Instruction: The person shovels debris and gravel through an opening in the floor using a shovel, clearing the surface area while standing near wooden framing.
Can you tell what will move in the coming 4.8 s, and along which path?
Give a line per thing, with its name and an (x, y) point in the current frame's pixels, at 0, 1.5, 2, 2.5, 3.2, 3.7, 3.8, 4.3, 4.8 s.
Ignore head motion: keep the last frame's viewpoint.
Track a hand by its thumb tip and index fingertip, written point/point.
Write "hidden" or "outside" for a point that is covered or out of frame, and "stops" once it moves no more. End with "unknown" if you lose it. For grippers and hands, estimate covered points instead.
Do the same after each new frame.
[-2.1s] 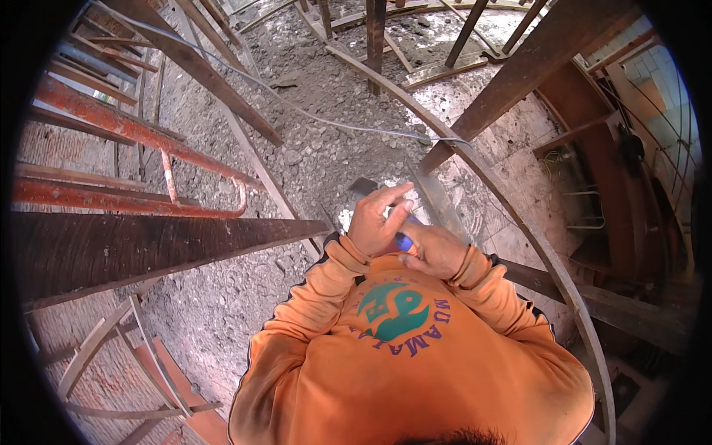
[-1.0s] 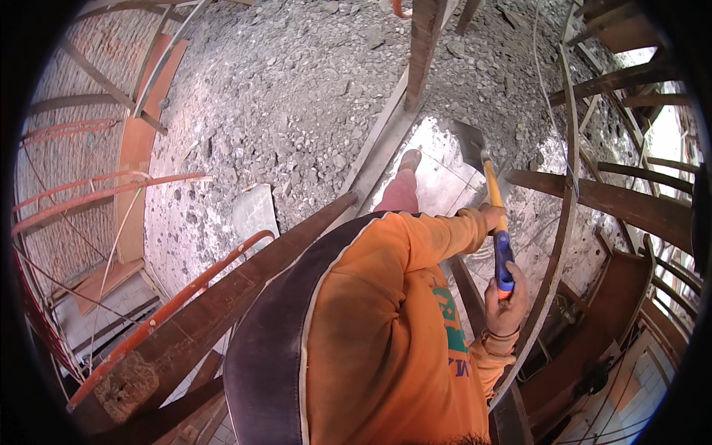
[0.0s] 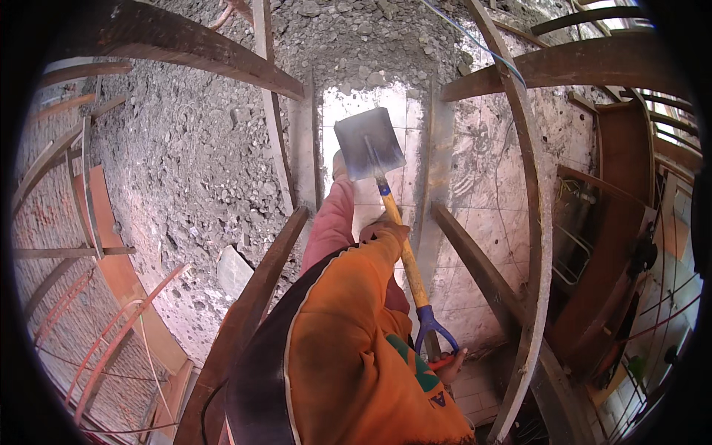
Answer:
shovel with yellow wooden shaft and blue D-handle: (395, 217) (391, 181) (388, 238) (298, 241) (408, 241) (409, 149) (410, 152) (403, 158) (401, 214)
left hand: (406, 241)/(402, 233) (394, 208)/(390, 204) (413, 250)/(407, 250) (311, 219)/(316, 221) (416, 257)/(410, 258) (413, 170)/(412, 170) (412, 168)/(409, 167) (410, 174)/(406, 175) (414, 230)/(413, 229)
right hand: (467, 349)/(451, 354) (456, 306)/(444, 307) (489, 349)/(485, 347) (445, 357)/(450, 338) (440, 362)/(427, 364) (447, 266)/(432, 268) (443, 268)/(429, 269) (440, 282)/(426, 281) (466, 342)/(453, 342)

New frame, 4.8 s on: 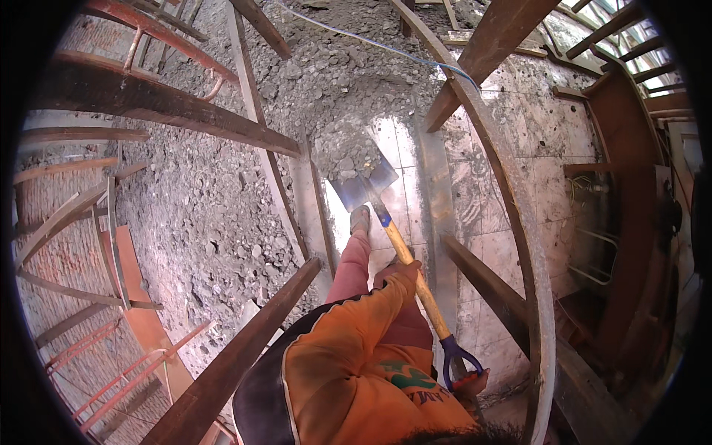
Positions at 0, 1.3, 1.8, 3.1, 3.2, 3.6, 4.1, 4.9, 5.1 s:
shovel with yellow wooden shaft and blue D-handle: (400, 247) (413, 209) (393, 150) (396, 212) (399, 241) (405, 253) (400, 181) (404, 265) (379, 280)
left hand: (417, 261)/(416, 261) (422, 219)/(423, 217) (397, 169)/(385, 156) (408, 222)/(406, 223) (412, 254)/(410, 256) (414, 260)/(410, 264) (408, 191)/(403, 192) (425, 277)/(421, 278) (399, 277)/(400, 280)
right hand: (491, 369)/(476, 372) (433, 373)/(440, 366) (377, 296)/(377, 291) (430, 356)/(432, 356) (431, 379)/(430, 380) (437, 378)/(432, 377) (433, 290)/(430, 291) (488, 387)/(483, 392) (495, 379)/(493, 383)

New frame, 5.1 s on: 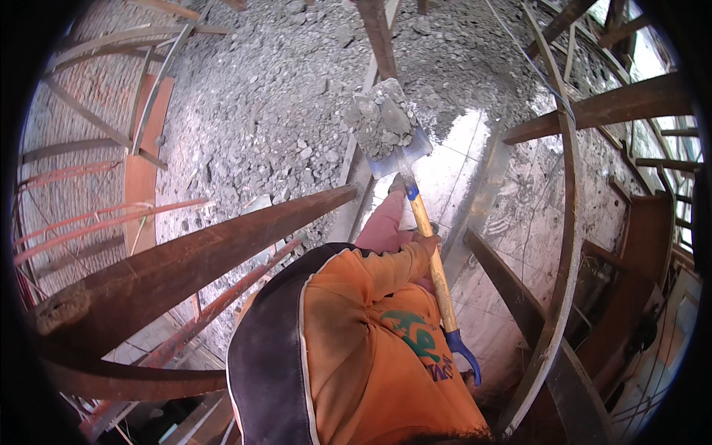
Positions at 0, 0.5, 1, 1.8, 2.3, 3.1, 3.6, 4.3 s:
shovel with yellow wooden shaft and blue D-handle: (425, 226) (376, 177) (440, 250) (447, 156) (433, 162) (427, 227) (427, 201) (424, 262)
left hand: (438, 235)/(436, 238) (374, 164)/(380, 169) (445, 265)/(443, 270) (450, 166)/(447, 168) (438, 176)/(435, 176) (438, 240)/(436, 243) (431, 203)/(431, 207) (430, 278)/(426, 278)
right hand: (476, 363)/(472, 367) (455, 314)/(462, 315) (439, 382)/(435, 385) (454, 255)/(450, 257) (439, 271)/(435, 272) (468, 375)/(468, 376) (463, 364)/(471, 368) (428, 381)/(424, 385)

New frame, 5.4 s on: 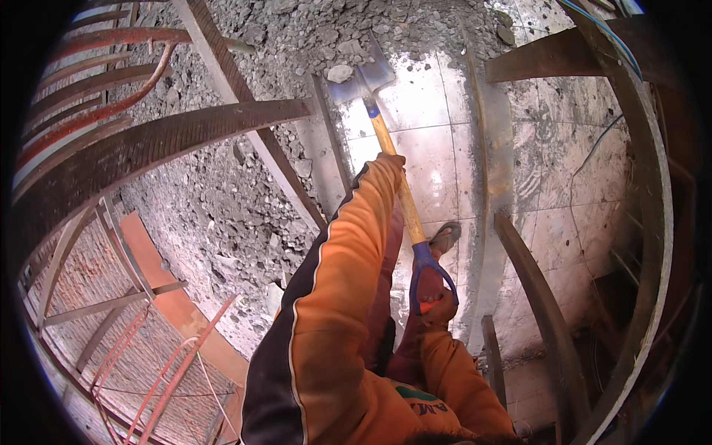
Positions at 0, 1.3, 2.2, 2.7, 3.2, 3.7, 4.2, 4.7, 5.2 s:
shovel with yellow wooden shaft and blue D-handle: (387, 148) (462, 317) (450, 405) (465, 382) (480, 365) (483, 334) (458, 320) (406, 244) (388, 184)
left hand: (407, 161)/(397, 159) (486, 318)/(485, 320) (482, 365)/(481, 357) (494, 341)/(491, 330) (510, 322)/(506, 315) (511, 306)/(502, 302) (472, 335)/(465, 332) (423, 258)/(408, 249) (402, 198)/(388, 194)
right hand: (447, 293)/(444, 301) (529, 424)/(528, 426) outside outside outside outside (485, 444)/(485, 444) (452, 376)/(449, 382) (441, 318)/(438, 324)

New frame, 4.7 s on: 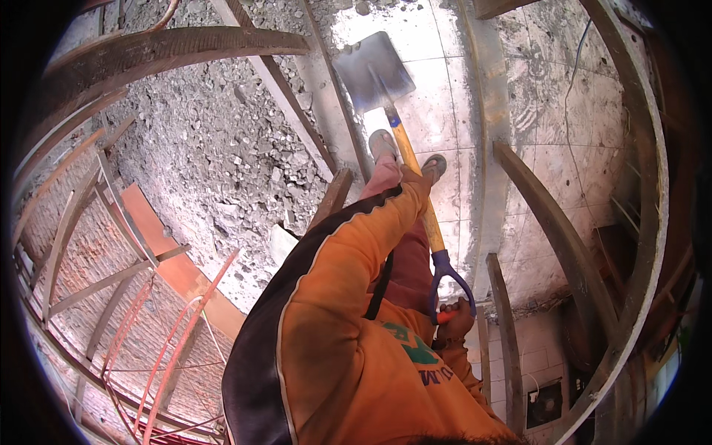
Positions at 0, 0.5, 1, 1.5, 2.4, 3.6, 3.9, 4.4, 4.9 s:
shovel with yellow wooden shaft and blue D-handle: (409, 159) (390, 101) (412, 121) (423, 255) (473, 200) (479, 136) (496, 213) (396, 281) (476, 211)
left hand: (426, 178)/(411, 171) (404, 119)/(390, 117) (439, 151)/(418, 141) (452, 268)/(452, 262) (479, 220)/(478, 219) (489, 161)/(483, 163) (511, 223)/(509, 226) (419, 260)/(420, 259) (482, 223)/(481, 223)
right hand: (463, 299)/(460, 305) (448, 233)/(445, 239) (474, 266)/(472, 271) (509, 371)/(513, 365) (495, 330)/(492, 334) (514, 284)/(511, 289) (532, 343)/(532, 343) (509, 353)/(513, 351) (498, 341)/(493, 345)

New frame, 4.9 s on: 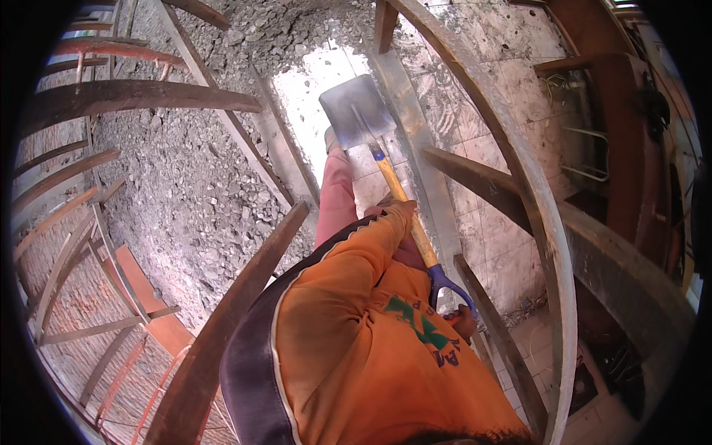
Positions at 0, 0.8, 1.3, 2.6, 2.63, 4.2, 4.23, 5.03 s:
shovel with yellow wooden shaft and blue D-handle: (398, 191) (359, 91) (385, 126) (400, 178) (397, 175) (369, 211) (355, 216) (378, 116)
left hand: (413, 206)/(413, 207) (372, 114)/(368, 114) (405, 142)/(404, 146) (416, 191)/(416, 197) (412, 185)/(413, 191) (393, 212)/(394, 216) (383, 215)/(384, 219) (413, 127)/(414, 128)
right hand: (463, 307)/(459, 312) (402, 181)/(400, 184) (460, 243)/(460, 246) (466, 285)/(462, 292) (465, 278)/(462, 285) (490, 311)/(493, 309) (487, 311)/(491, 309) (465, 262)/(477, 260)

